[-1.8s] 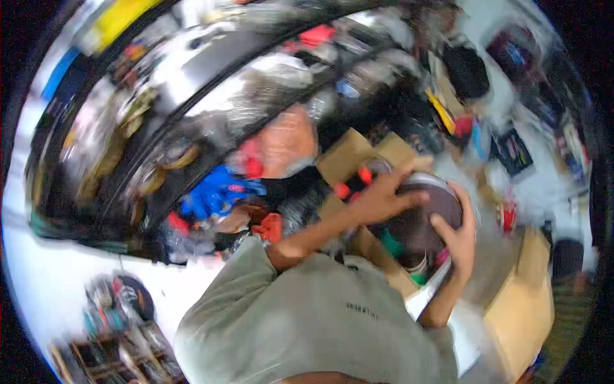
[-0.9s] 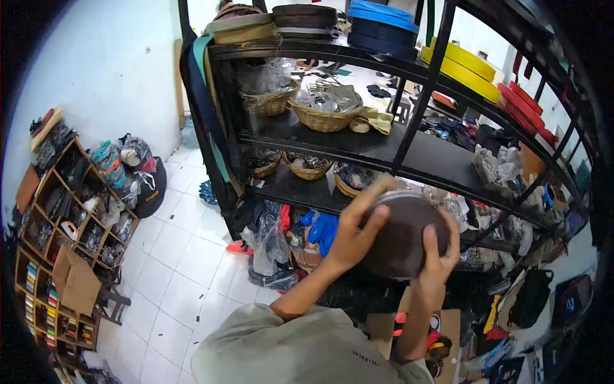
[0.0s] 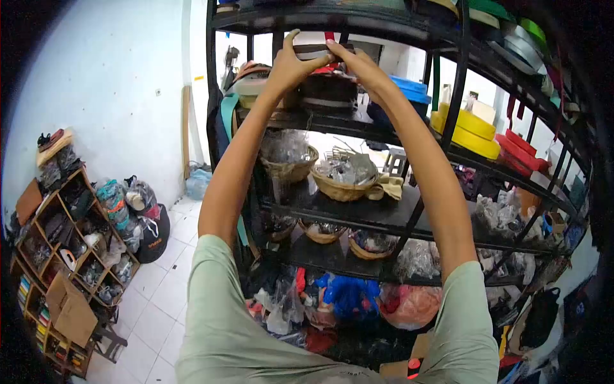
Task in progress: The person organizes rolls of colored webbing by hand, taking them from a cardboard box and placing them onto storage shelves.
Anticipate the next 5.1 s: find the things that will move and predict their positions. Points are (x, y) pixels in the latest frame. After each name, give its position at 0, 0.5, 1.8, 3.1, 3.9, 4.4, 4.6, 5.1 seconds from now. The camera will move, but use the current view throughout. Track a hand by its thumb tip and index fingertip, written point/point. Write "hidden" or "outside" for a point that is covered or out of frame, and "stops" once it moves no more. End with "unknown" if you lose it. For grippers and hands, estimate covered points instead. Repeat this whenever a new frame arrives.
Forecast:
large brown webbing roll with white stripe: (321, 53) (329, 70) hidden (327, 70) stops
brown webbing roll with tan stripe: hidden hidden outside (447, 321) (349, 51) (352, 59) hidden hidden
left hand: (332, 62)/(295, 33) (333, 70)/(309, 48) (338, 380)/(339, 380) (434, 346)/(444, 297) (347, 44)/(314, 23) (337, 58)/(306, 39) (416, 138)/(402, 106) outside
right hand: (328, 46)/(337, 54) (328, 61)/(345, 72) outside (464, 315)/(457, 302) (404, 312)/(402, 299) (413, 324)/(409, 314) (426, 343)/(427, 333) outside

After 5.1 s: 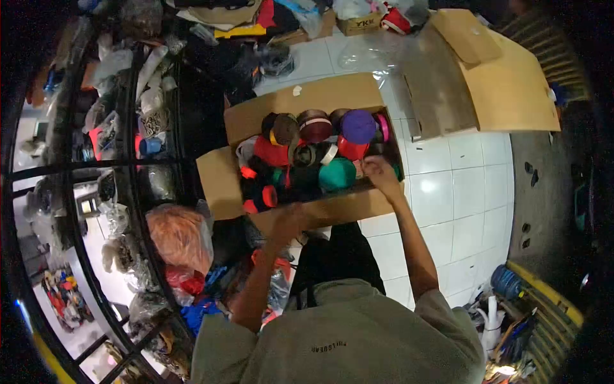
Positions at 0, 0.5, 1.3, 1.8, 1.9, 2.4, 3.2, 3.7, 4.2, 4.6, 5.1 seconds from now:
dark brown webbing roll: (381, 154) (381, 154) (379, 157) (377, 164) (364, 175) (177, 362) hidden hidden hidden hidden hidden
brown webbing roll: (304, 155) (309, 147) (315, 136) (310, 147) (304, 175) (240, 353) outside outside outside hidden hidden
purple webbing roll: (358, 126) (349, 149) (348, 174) stops
left hand: (307, 218)/(306, 204) (331, 121)/(325, 99) (337, 136)/(316, 111) (323, 156)/(287, 136) (310, 192)/(277, 173) outside/(222, 376) outside outside outside unknown
right hand: (363, 167)/(366, 161) (356, 157)/(364, 135) (367, 166)/(375, 141) (382, 153)/(381, 150) (377, 164)/(364, 159) (178, 361)/(162, 343) unknown

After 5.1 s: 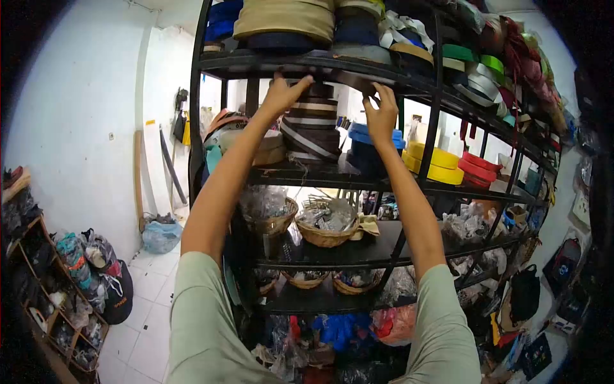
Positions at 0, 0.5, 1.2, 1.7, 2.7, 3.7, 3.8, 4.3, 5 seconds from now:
brown webbing roll: (345, 80) (315, 82) (315, 82) (317, 83) (314, 85) hidden hidden hidden hidden
brown and yellow webbing rolls: (465, 375) (465, 375) (465, 375) (465, 375) (465, 375) (465, 375) (465, 375) (465, 375) outside
left hand: (311, 78)/(283, 73) (322, 92)/(288, 81) (319, 93)/(294, 89) (322, 95)/(289, 87) (323, 84)/(288, 84) outside outside (433, 382)/(436, 380) outside/(475, 373)
right hand: (366, 97)/(373, 84) (335, 85)/(335, 74) (322, 73)/(327, 75) (321, 78)/(329, 76) (332, 80)/(326, 87) outside outside (473, 382)/(476, 383) outside

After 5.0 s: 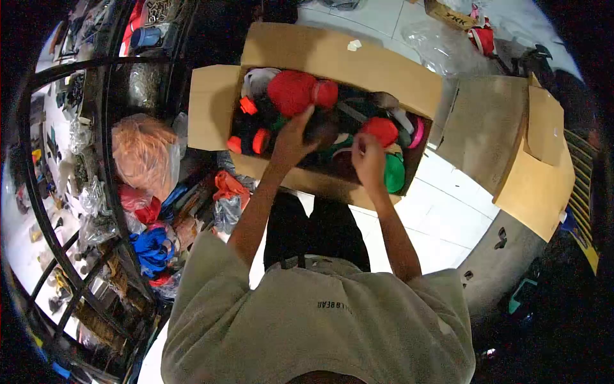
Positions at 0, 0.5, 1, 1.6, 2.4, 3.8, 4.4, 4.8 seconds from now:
brown and yellow webbing rolls: (321, 128) (303, 143) (303, 149) (303, 149) hidden hidden hidden hidden
large red webbing roll: (291, 92) (291, 92) (295, 103) (275, 157) (171, 296) (139, 299) (109, 311) hidden
small red webbing roll with pale stripe: (324, 93) (272, 90) hidden hidden (291, 104) stops
left hand: (321, 139)/(309, 101) (317, 173)/(308, 146) (279, 205)/(273, 193) (236, 208)/(213, 168) (168, 309)/(165, 283) (126, 320)/(115, 293) (104, 335)/(95, 315) unknown
right hand: (355, 142)/(359, 136) (276, 99)/(294, 68) (298, 95)/(275, 89) (270, 199)/(286, 139) (174, 329)/(156, 303) unknown

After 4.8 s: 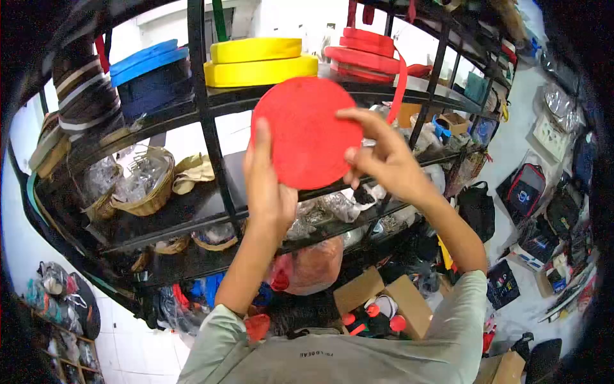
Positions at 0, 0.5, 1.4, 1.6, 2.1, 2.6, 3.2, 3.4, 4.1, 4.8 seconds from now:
large red webbing roll: (307, 132) (362, 18) (365, 30) stops
left hand: (256, 121)/(279, 108) (312, 215)/(318, 199) (257, 274)/(264, 265) (253, 279)/(262, 270) (246, 292)/(257, 284) (227, 295)/(234, 287) (250, 282)/(256, 278) (285, 292)/(289, 289) (298, 372)/(303, 366) outside
right hand: (347, 155)/(337, 115) (383, 11)/(377, 10) (394, 62)/(401, 75) (395, 70)/(399, 81) (375, 60)/(379, 47) outside (379, 99)/(378, 89) (390, 321)/(395, 317) outside (411, 367)/(420, 357)

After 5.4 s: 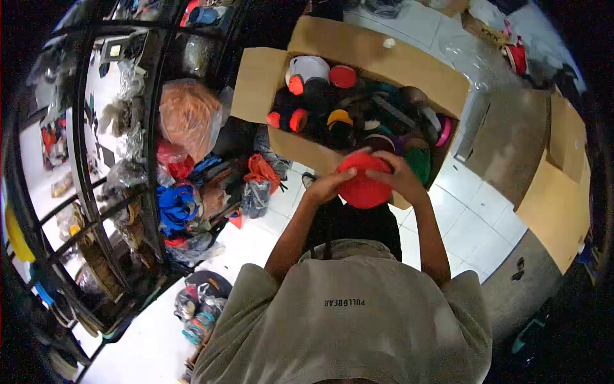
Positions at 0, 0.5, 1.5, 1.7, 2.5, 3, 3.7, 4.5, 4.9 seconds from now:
medium red webbing roll: (365, 180) (302, 226) (194, 238) (173, 231) (141, 206) (59, 172) hidden hidden hidden
small red webbing roll with pale stripe: (342, 76) (344, 75) (215, 237) (177, 259) (169, 225) (179, 231) (172, 226) (169, 214) (168, 214)
left hand: (356, 170)/(366, 152) (291, 225)/(298, 214) (189, 244)/(192, 229) (164, 240)/(167, 223) (149, 230)/(153, 212) (149, 229)/(153, 203) (140, 226)/(145, 198) (138, 210)/(143, 185) (140, 210)/(142, 189)
right hand: (368, 171)/(370, 162) (338, 80)/(352, 79) (208, 244)/(209, 226) (175, 269)/(168, 253) (151, 235)/(136, 218) (49, 179)/(50, 158) unknown

